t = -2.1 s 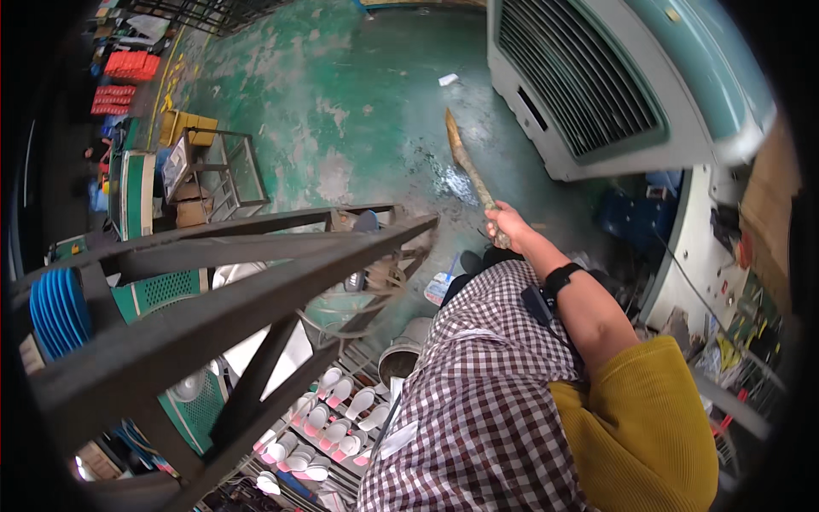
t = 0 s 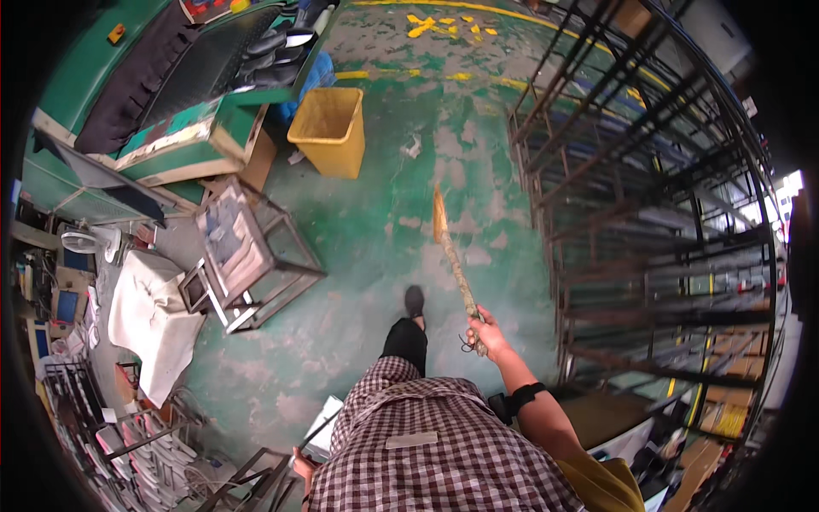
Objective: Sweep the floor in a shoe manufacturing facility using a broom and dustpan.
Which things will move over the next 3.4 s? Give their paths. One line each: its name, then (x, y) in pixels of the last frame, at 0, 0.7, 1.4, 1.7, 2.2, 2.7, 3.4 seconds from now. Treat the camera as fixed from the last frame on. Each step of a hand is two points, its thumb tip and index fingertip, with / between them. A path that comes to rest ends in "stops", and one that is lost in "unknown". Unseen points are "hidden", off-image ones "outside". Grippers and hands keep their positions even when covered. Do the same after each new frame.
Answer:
short straw broom with wooden handle: (453, 260) (501, 49) outside outside outside outside outside
white metal dustpan with long handle: (325, 429) (414, 118) outside outside outside outside outside
left hand: (293, 435)/(304, 444) (384, 140)/(381, 143) outside outside outside outside outside
right hand: (471, 318)/(477, 305) (509, 68)/(507, 71) outside outside outside outside outside

